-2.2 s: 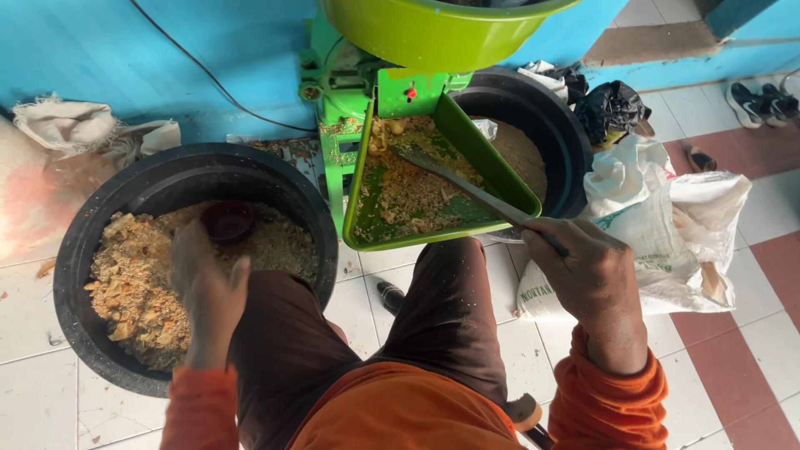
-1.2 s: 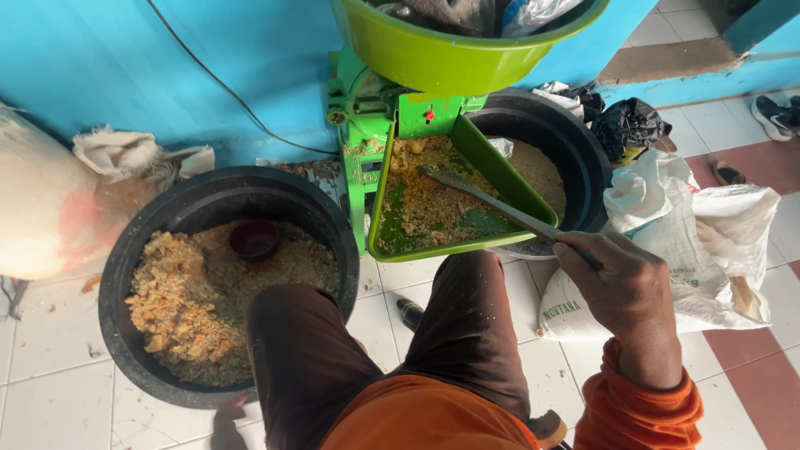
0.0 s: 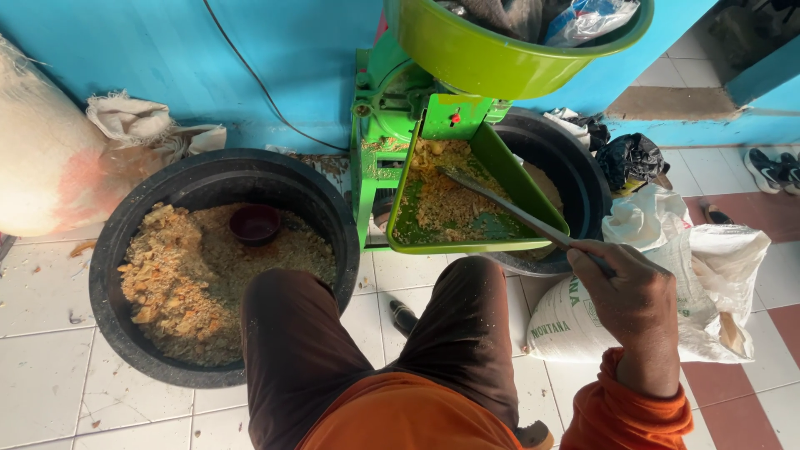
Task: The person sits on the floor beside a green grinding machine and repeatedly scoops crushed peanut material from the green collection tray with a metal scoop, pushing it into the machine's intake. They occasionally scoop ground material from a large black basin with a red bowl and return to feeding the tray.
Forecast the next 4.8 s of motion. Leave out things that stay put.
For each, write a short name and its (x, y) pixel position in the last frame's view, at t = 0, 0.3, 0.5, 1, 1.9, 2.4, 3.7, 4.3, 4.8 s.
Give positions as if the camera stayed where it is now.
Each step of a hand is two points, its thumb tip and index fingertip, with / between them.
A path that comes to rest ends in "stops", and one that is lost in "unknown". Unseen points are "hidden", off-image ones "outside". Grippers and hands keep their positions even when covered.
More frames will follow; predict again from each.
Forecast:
long wooden spatula: (520, 214) (523, 214) (521, 214) (517, 201) (498, 193) (516, 193) (485, 194) (542, 202) (525, 195)
left hand: (51, 284)/(49, 255) (67, 294)/(53, 243) (142, 390)/(143, 311) (345, 206)/(359, 207) (412, 205)/(411, 207) (417, 206)/(414, 209) (408, 195)/(407, 193) (417, 192)/(419, 194) (414, 183)/(412, 193)
right hand: (577, 254)/(580, 243) (577, 253)/(580, 242) (582, 255)/(584, 242) (538, 227)/(542, 220) (517, 222)/(522, 219) (526, 212)/(530, 208) (492, 217)/(497, 211) (580, 239)/(581, 230) (541, 223)/(545, 216)

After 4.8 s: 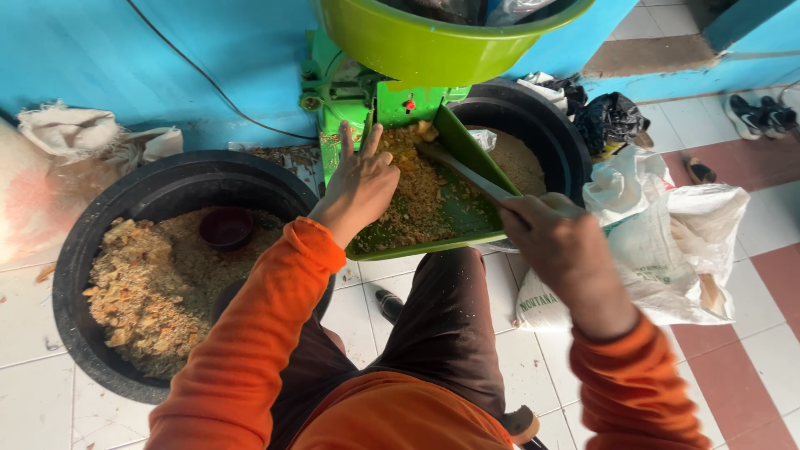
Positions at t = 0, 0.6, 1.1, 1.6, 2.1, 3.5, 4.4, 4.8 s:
long wooden spatula: (488, 188) (474, 187) (465, 191) (441, 184) (472, 184) (462, 179) (462, 190) (464, 187)
left hand: (375, 179)/(373, 190) (375, 183)/(379, 182) (374, 184)/(379, 181) (377, 182)/(382, 174) (376, 184)/(383, 177) (374, 184)/(390, 172) stops
right hand: (505, 215)/(509, 208) (493, 215)/(497, 207) (479, 221)/(483, 213) (453, 214)/(458, 208) (488, 212)/(490, 203) (469, 203)/(473, 198) (486, 223)/(490, 217) (492, 223)/(495, 216)

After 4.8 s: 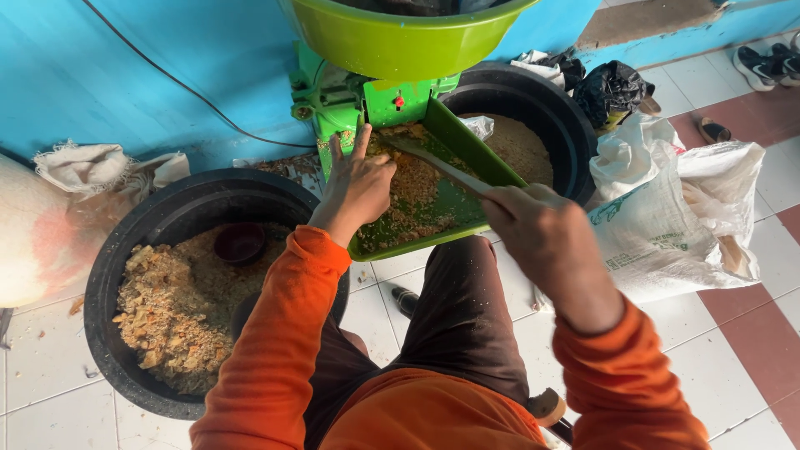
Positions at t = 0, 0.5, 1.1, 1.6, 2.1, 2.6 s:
long wooden spatula: (459, 176) (448, 165) (449, 165) (464, 164) (501, 171) (352, 103)
left hand: (372, 181)/(390, 169) (375, 183)/(392, 167) (372, 182)/(391, 168) (375, 182)/(393, 169) (458, 189)/(455, 149) (383, 134)/(376, 137)
right hand: (491, 209)/(493, 201) (456, 187)/(461, 177) (459, 186)/(463, 180) (477, 188)/(481, 182) (538, 176)/(561, 168) (459, 219)/(442, 224)

